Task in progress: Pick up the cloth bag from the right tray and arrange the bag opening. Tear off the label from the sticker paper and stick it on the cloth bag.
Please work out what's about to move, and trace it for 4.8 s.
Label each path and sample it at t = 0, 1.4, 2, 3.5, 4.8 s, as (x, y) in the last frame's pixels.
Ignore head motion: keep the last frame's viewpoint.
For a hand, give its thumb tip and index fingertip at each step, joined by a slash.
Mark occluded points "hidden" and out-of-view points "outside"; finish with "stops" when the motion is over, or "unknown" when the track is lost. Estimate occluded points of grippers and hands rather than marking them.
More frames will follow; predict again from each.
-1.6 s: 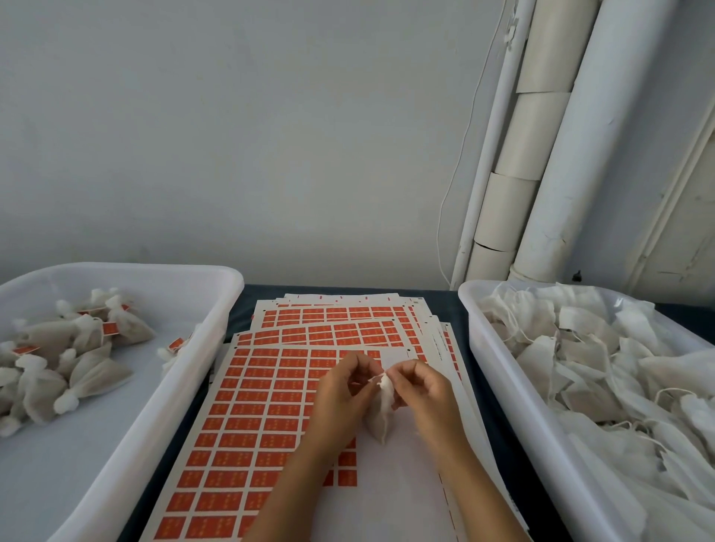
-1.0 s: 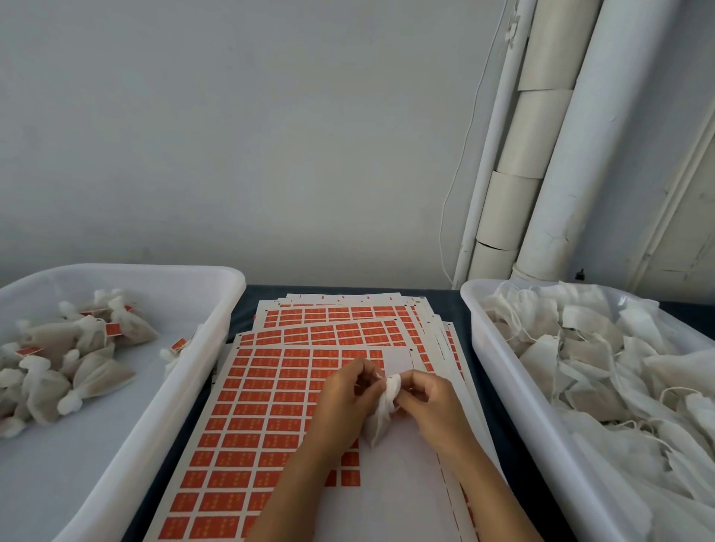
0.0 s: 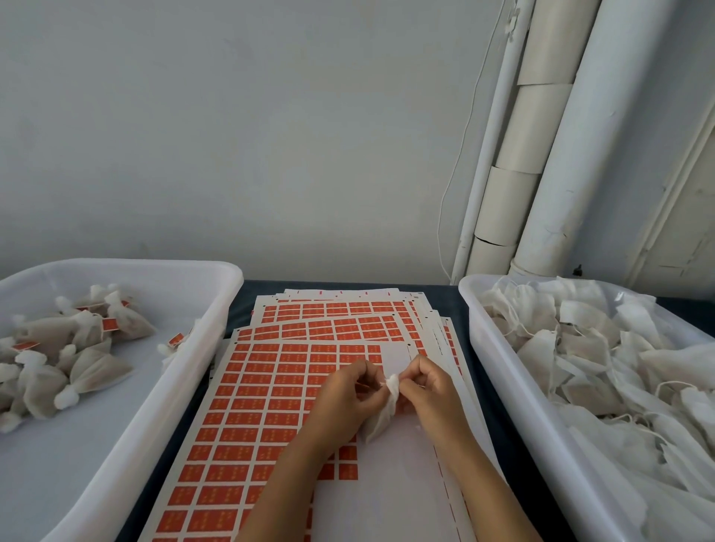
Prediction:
small white cloth bag: (382, 411) (373, 385) (354, 400) (343, 371) (342, 371)
left hand: (387, 385)/(387, 384) (389, 375)/(387, 387) (367, 365)/(368, 387) (345, 357)/(355, 382) (346, 359)/(356, 382)
right hand: (393, 374)/(399, 380) (389, 384)/(397, 380) (389, 381)/(398, 379) (378, 430)/(374, 396) (368, 404)/(365, 379)

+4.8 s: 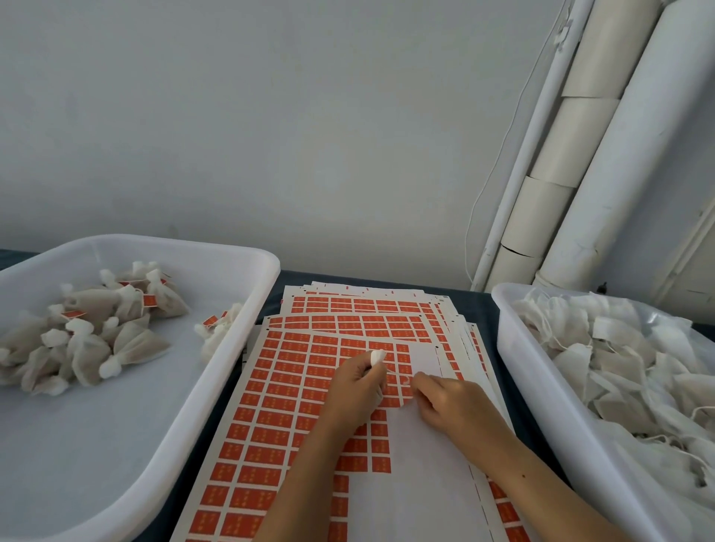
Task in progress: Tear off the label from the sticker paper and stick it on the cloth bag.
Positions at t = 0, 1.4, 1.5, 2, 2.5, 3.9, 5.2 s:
small white cloth bag: (377, 367) (368, 389) (373, 391) (394, 403) (400, 409) (402, 416) (405, 418)
red sticker label: (408, 401) (415, 358) (421, 361) (478, 314) (466, 320) (418, 355) (418, 363)
left hand: (381, 355)/(391, 378) (384, 346)/(394, 354) (390, 347)/(396, 357) (410, 351)/(423, 366) (417, 356)/(421, 357) (415, 365)/(418, 344) (417, 369)/(427, 347)
right hand: (402, 401)/(398, 376) (414, 347)/(423, 342) (421, 349)/(428, 346) (423, 348)/(478, 309) (428, 350)/(470, 313) (426, 353)/(435, 352) (420, 356)/(430, 359)

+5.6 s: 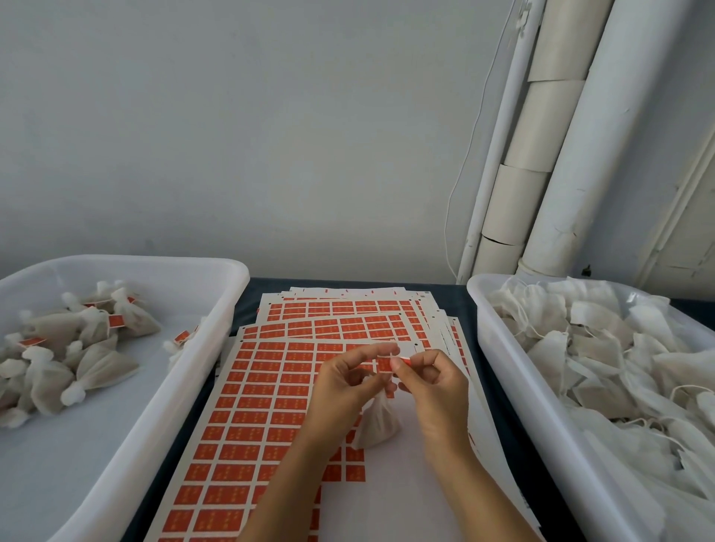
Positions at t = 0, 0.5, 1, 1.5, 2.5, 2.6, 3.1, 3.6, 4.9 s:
left hand: (388, 370)/(396, 346) (397, 371)/(399, 343) (383, 367)/(399, 346) (371, 349)/(389, 359) (384, 363)/(393, 380) (380, 363)/(391, 378) (390, 374)/(395, 385) (390, 375)/(396, 383) (396, 375)/(403, 381)
right hand: (393, 356)/(404, 357) (396, 355)/(399, 348) (384, 356)/(387, 349) (389, 360)/(387, 343) (395, 373)/(397, 371) (395, 374)/(397, 371) (397, 364)/(402, 364) (394, 366)/(399, 364) (391, 366)/(397, 380)

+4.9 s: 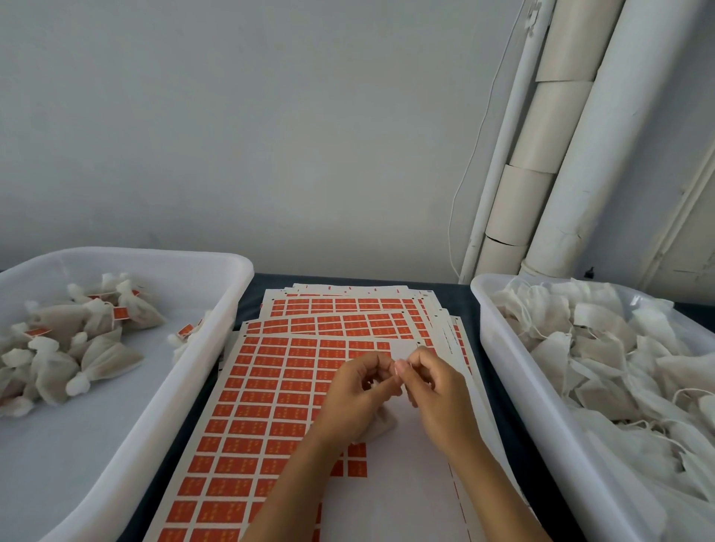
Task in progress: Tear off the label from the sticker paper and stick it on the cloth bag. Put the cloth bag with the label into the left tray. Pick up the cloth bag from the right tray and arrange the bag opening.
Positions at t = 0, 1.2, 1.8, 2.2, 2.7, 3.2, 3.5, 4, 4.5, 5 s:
small white cloth bag: (379, 420) (377, 418) (366, 398) (270, 277) (226, 308) (184, 339) stops
red sticker label: (399, 370) (401, 365) (389, 385) hidden hidden hidden hidden hidden hidden hidden
small white cloth bag: (552, 359) (552, 359) (552, 359) (552, 359) (552, 359) (552, 359) (550, 363) (546, 369) (456, 296) (381, 392)
left hand: (400, 373)/(407, 378) (394, 362)/(402, 373) (369, 416)/(362, 393) (271, 292)/(248, 284) (228, 309)/(195, 302) (369, 302)/(362, 282) (460, 312)/(458, 294) (523, 339)/(514, 319) (458, 295)/(441, 280) (380, 358)/(373, 366)
right hand: (395, 363)/(401, 378) (400, 364)/(394, 372) (368, 417)/(371, 391) (276, 288)/(286, 281) (229, 292)/(218, 274) (415, 281)/(399, 274) (504, 279)/(482, 277) (545, 340)/(570, 321) (472, 266)/(466, 250) (388, 354)/(395, 344)

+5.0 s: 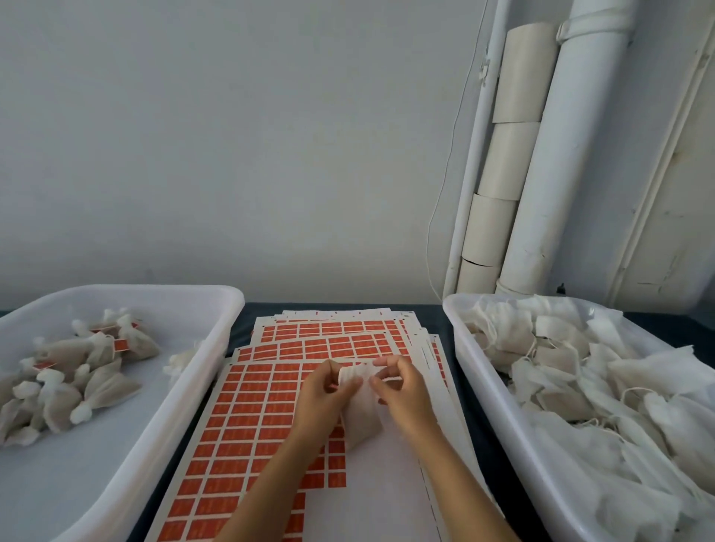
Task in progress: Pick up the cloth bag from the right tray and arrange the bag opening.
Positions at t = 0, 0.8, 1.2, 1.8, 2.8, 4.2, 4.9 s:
small white cloth bag: (361, 405) (357, 394) (349, 397) (348, 400) (353, 403) (351, 424) (357, 420)
left hand: (360, 373)/(353, 381) (374, 375)/(375, 365) (356, 368)/(360, 370) (353, 366)/(359, 386) (363, 374)/(377, 381) (374, 393)/(366, 370) (364, 387)/(358, 369)
right hand: (367, 369)/(372, 360) (375, 369)/(374, 364) (364, 377)/(367, 382) (373, 377)/(384, 381) (358, 390)/(353, 376) (363, 385)/(373, 385) (356, 390)/(359, 384)

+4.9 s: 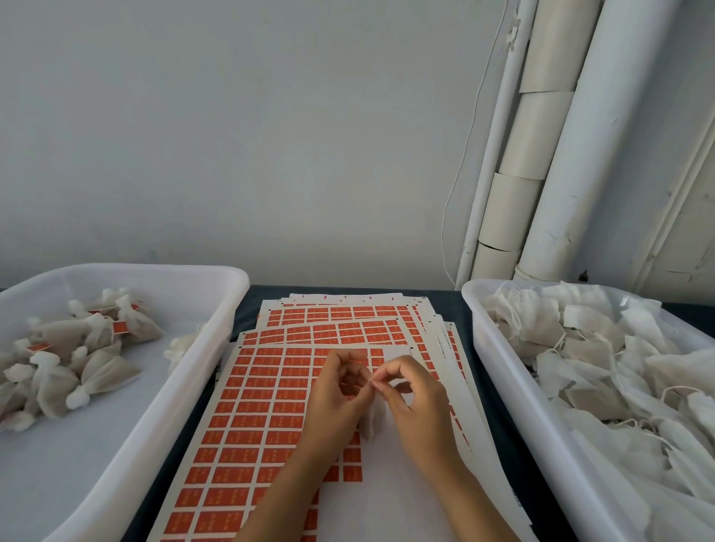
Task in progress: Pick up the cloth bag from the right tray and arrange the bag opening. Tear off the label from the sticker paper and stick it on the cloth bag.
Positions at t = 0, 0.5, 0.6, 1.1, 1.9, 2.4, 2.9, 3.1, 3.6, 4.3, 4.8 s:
left hand: (376, 379)/(370, 359) (372, 379)/(384, 379) (372, 379)/(379, 377) (373, 381)/(376, 367) (386, 383)/(382, 380) (384, 383)/(381, 389) (386, 381)/(380, 388) (381, 379)/(380, 387) (369, 373)/(372, 383) (364, 368)/(372, 383) (362, 367)/(370, 383)
right hand: (369, 382)/(372, 376) (375, 375)/(377, 368) (374, 378)/(375, 368) (378, 380)/(380, 379) (381, 383)/(382, 370) (376, 392)/(388, 383) (387, 383)/(400, 383) (385, 384)/(395, 389) (378, 392)/(375, 368) (389, 411)/(384, 385) (398, 434)/(390, 399)

